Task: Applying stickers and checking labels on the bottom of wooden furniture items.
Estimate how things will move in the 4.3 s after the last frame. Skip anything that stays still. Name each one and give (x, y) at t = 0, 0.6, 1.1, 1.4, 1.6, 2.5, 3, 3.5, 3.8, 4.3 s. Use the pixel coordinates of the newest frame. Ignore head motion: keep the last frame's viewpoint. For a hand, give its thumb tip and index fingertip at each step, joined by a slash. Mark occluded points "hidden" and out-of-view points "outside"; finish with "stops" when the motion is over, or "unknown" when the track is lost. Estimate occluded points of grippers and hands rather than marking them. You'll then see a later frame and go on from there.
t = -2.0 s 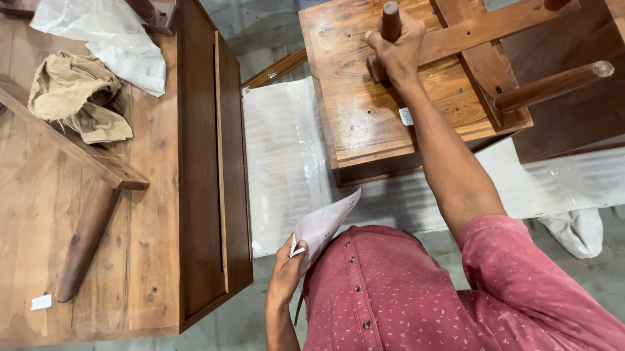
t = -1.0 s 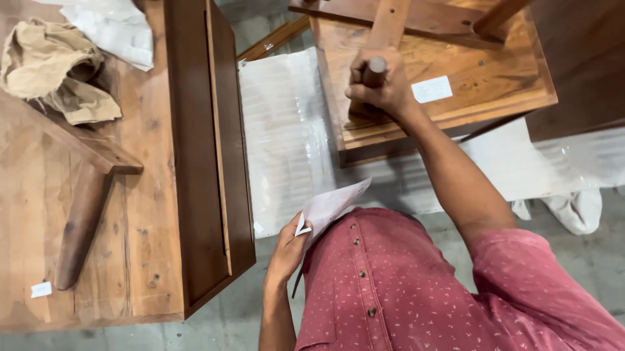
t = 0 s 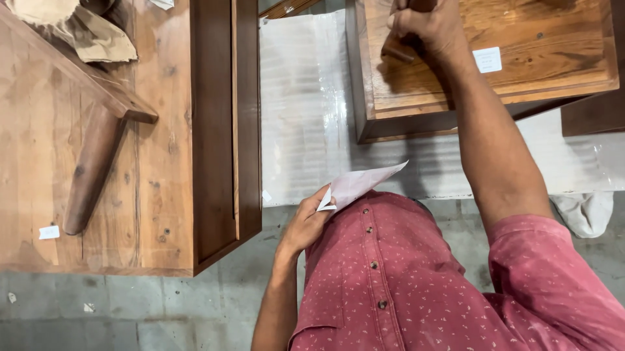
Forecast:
wooden cross-shaped leg base: (402, 34) (398, 32) (410, 22) stops
white sticker sheet: (357, 185) (353, 189) (341, 192) (339, 194) (342, 201) (370, 192) (309, 219) (290, 247) (289, 225) (311, 216)
beige rag: (78, 25) (78, 25) (78, 25) (78, 25) (78, 25) hidden hidden hidden (350, 116) (444, 58)
left hand: (334, 198)/(343, 182) (330, 203)/(341, 186) (319, 203)/(330, 194) (320, 205)/(332, 195) (319, 212)/(330, 199) (350, 202)/(358, 181) (296, 245)/(298, 224) (285, 271)/(281, 256) (275, 245)/(279, 230) (295, 228)/(303, 215)
right hand: (396, 23)/(401, 16) (399, 12)/(400, 18) (350, 136)/(375, 88) (360, 132)/(363, 100) (449, 119)/(376, 123) (437, 261)/(428, 257) (221, 133)/(170, 70) unknown

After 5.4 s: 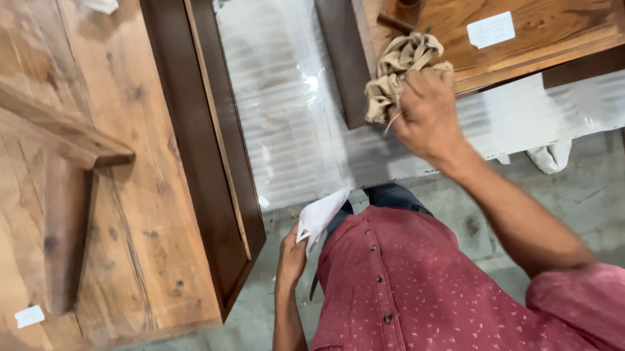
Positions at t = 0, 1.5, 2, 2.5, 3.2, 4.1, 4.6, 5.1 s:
white sticker sheet: (320, 214) (343, 196) (348, 193) (356, 183) (366, 174) (360, 173) (377, 163) (441, 135)
beige rag: (402, 74) (564, 10) (547, 23) (539, 19) outside (513, 122) (520, 96) (520, 96)
left hand: (305, 233)/(309, 216) (326, 214)/(326, 197) (331, 209)/(331, 194) (333, 203)/(337, 189) (341, 195)/(346, 178) (347, 192)/(344, 180) (363, 187)/(352, 167) (403, 170)/(401, 145)
right hand: (407, 86)/(407, 81) (560, 36)/(561, 22) (561, 38)/(571, 7) (560, 37)/(566, 25) (582, 34)/(587, 2) (541, 116)/(540, 107) (453, 163)/(448, 154) (492, 156)/(499, 145)

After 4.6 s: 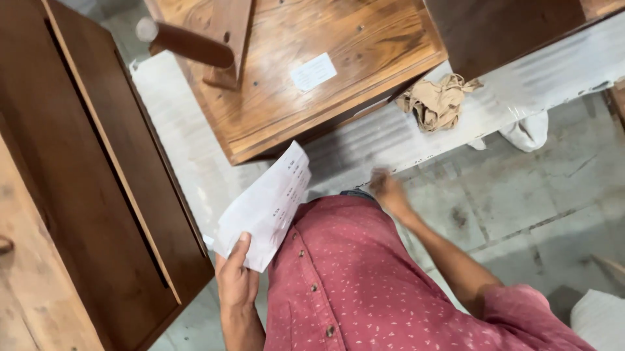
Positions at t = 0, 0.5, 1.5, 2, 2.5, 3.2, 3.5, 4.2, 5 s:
white sticker sheet: (264, 207) (282, 186) (238, 226) (224, 248) (221, 243) (224, 242) (229, 241) (258, 240) (249, 238)
small white sticker A 53: hidden hidden (272, 143) (247, 118) (257, 112) (249, 112) stops
left hand: (244, 235)/(242, 214) (249, 226)/(260, 196) (208, 257)/(224, 231) (202, 280)/(215, 254) (195, 275)/(208, 248) (201, 274)/(216, 247) (204, 272)/(220, 242) (225, 244)/(252, 220) (211, 253)/(248, 238)
right hand: (379, 180)/(375, 171) (317, 205)/(307, 201) (287, 132)/(287, 123) (255, 112)/(263, 92) (257, 105)/(281, 87) (258, 95)/(269, 78) (280, 107)/(301, 98) (286, 218)/(256, 213) (281, 218)/(248, 225)

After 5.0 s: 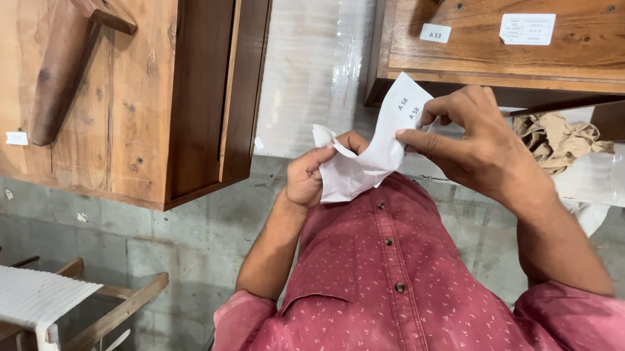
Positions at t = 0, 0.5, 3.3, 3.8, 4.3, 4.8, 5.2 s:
wooden cross-shaped leg base: outside outside hidden outside (560, 17) stops
white sticker sheet: (376, 151) (386, 158) (363, 154) (354, 162) (363, 176) (340, 170) (366, 137)
beige rag: (559, 139) (559, 139) (559, 139) (559, 139) (559, 139) (541, 133) (469, 145)
left hand: (329, 144)/(366, 151) (350, 186)/(395, 139) (326, 170)/(355, 134) (321, 176)/(348, 146) (334, 184)/(368, 157) (305, 182)/(311, 141) (340, 163)/(409, 137)
right hand: (417, 150)/(396, 136) (429, 158)/(418, 142) unknown

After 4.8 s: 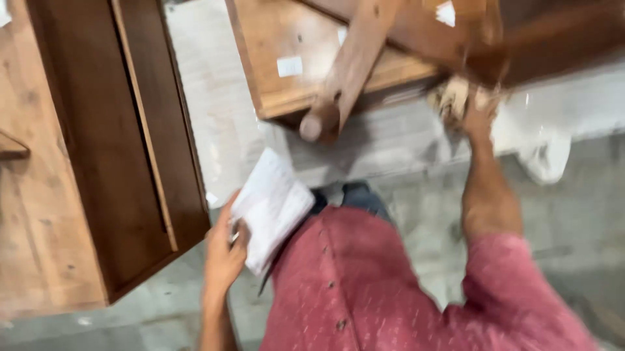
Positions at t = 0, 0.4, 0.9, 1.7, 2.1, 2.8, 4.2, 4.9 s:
wooden cross-shaped leg base: (376, 14) (376, 14) outside (385, 2) outside outside (350, 14) (352, 3)
white sticker sheet: (271, 207) (257, 181) (267, 219) (268, 229) (260, 235) (256, 235) (412, 183) (406, 177)
beige rag: (459, 100) (390, 138) (375, 118) (377, 127) (378, 124) (403, 132) (496, 109) (504, 100)
left hand: (242, 231)/(232, 191) (249, 209)/(290, 169) (297, 145)/(360, 111) (303, 148)/(359, 112) (306, 155)/(353, 118) (306, 154)/(361, 116) (419, 126)/(478, 47) (419, 118)/(471, 42)
right hand: (456, 109)/(484, 78) (405, 127)/(388, 121) (366, 116)/(347, 106) (391, 108)/(363, 103) (385, 104)/(361, 103) (419, 121)/(392, 111) (516, 91)/(490, 76) (527, 79)/(504, 74)

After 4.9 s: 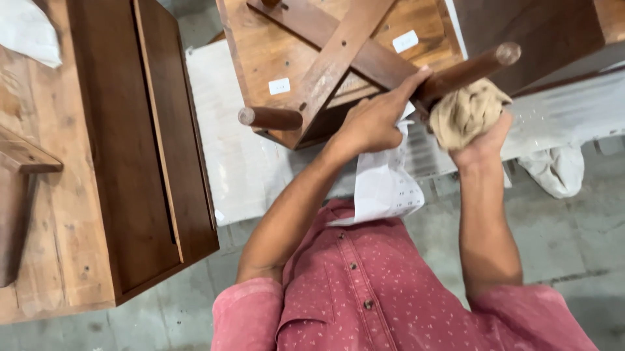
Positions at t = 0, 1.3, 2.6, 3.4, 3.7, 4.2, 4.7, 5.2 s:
wooden cross-shaped leg base: (344, 44) (335, 67) (335, 67) (335, 67) (335, 67) hidden hidden hidden
white sticker sheet: (385, 185) (350, 186) (249, 251) (295, 234) (315, 238) (297, 269) (282, 256) (285, 241)
beige rag: (467, 113) (473, 121) (473, 121) (443, 127) (438, 135) stops
left hand: (392, 132)/(427, 65) (336, 213)/(316, 148) (214, 259)/(210, 251) (271, 258)/(266, 250) (286, 255)/(284, 244) (268, 277)/(266, 247) (262, 303)/(279, 263) (260, 283)/(285, 253)
right hand: (487, 94)/(465, 92) (471, 161)/(495, 152) (424, 184)/(453, 156) (416, 157)/(429, 127) (389, 233)/(387, 183) (347, 246)/(369, 187) (315, 249)/(333, 205) (320, 246)/(329, 226)

